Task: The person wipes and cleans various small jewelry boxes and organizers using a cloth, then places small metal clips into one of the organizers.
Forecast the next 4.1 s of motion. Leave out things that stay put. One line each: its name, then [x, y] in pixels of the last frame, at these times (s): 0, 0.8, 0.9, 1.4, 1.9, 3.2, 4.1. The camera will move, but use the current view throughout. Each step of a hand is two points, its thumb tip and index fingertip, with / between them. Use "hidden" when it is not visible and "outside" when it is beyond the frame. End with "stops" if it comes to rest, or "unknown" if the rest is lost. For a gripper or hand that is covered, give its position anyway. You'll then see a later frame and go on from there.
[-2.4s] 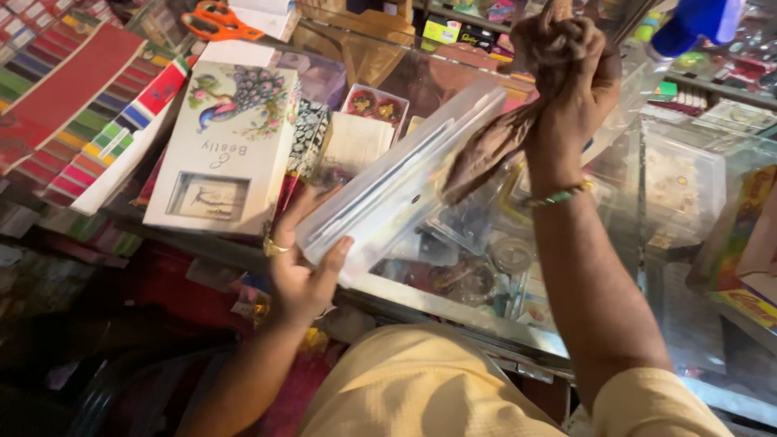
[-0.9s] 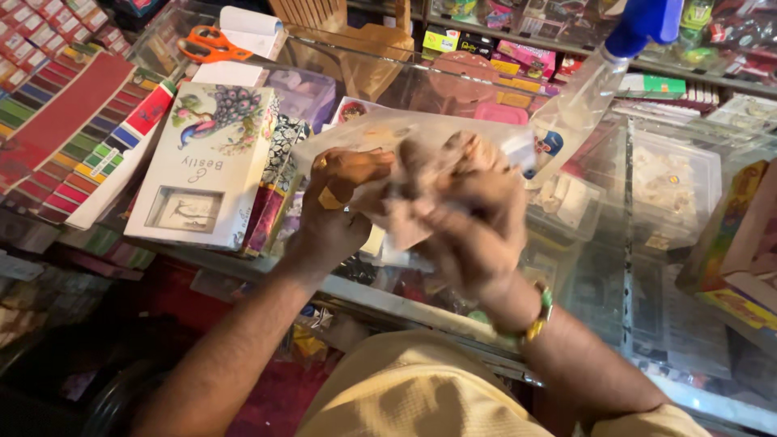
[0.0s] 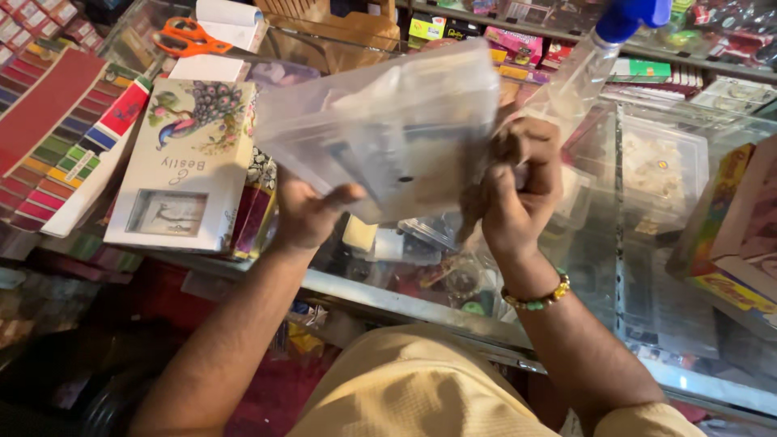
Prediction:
clear plastic hinged box: [382, 134] [309, 132] [312, 128] [351, 144] [355, 199] [360, 164] [395, 179]
brown cloth: [495, 164] [381, 173] [369, 151] [466, 191] [387, 176] [443, 135] [551, 273]
left hand: [358, 190]/[332, 128] [252, 128]/[283, 123] [247, 126]/[266, 110] [264, 107]/[291, 92] [309, 195]/[373, 175] [337, 234]/[325, 136] [394, 230]/[436, 164]
right hand: [506, 168]/[510, 157] [416, 201]/[392, 179] [404, 185]/[385, 161] [473, 210]/[465, 175] [396, 147]/[383, 123] [441, 106]/[439, 86] [548, 218]/[544, 219]

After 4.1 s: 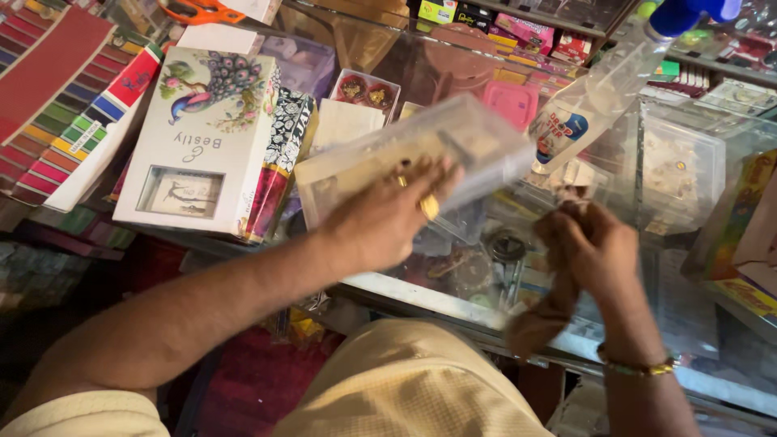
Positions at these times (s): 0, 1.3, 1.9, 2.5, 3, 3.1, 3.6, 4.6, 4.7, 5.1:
clear plastic hinged box: [413, 168] [416, 192] [423, 200] [411, 197] [409, 170] stops
brown cloth: [556, 273] [569, 251] [569, 251] [548, 223] [577, 299] [592, 292] [504, 157] [393, 208] [396, 221] [391, 115]
white card strip with silver heart jewelry: hidden [410, 159] [410, 159] [410, 159] [416, 160] [419, 161] [430, 189] [393, 239] [396, 246] [395, 223]
left hand: [401, 220]/[450, 154] [366, 269]/[378, 236] [366, 277]/[380, 248] [321, 97]/[329, 72] [391, 184]/[378, 176] [394, 191]/[382, 171] [418, 213]/[435, 178] [353, 162]/[413, 166] [358, 166]/[411, 174] [359, 149]/[401, 134]
right hand: [557, 217]/[552, 218] [510, 233]/[500, 239] [517, 233]/[515, 245] [527, 240]/[542, 232] [561, 262]/[558, 241] [586, 258]/[576, 241] [532, 150]/[550, 115] [389, 245]/[382, 204] [395, 267]/[385, 225] [391, 156]/[396, 115]

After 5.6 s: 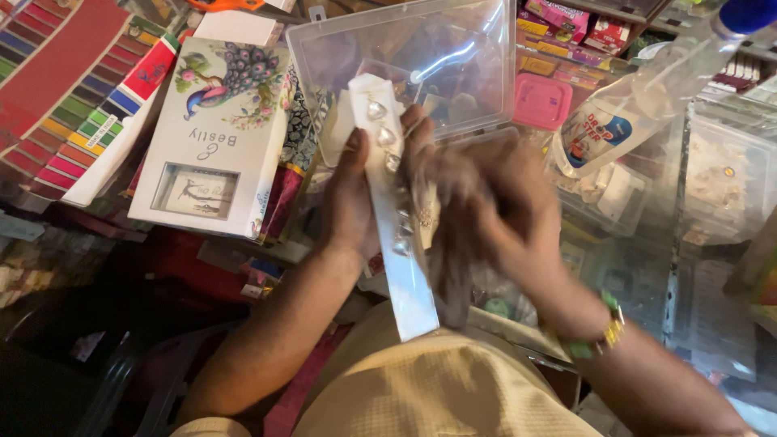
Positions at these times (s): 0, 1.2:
brown cloth: [452, 218] [583, 293]
white card strip with silver heart jewelry: [393, 206] [549, 264]
left hand: [363, 136]/[387, 117] [541, 169]/[563, 143]
right hand: [460, 201]/[452, 170] [609, 286]/[599, 262]

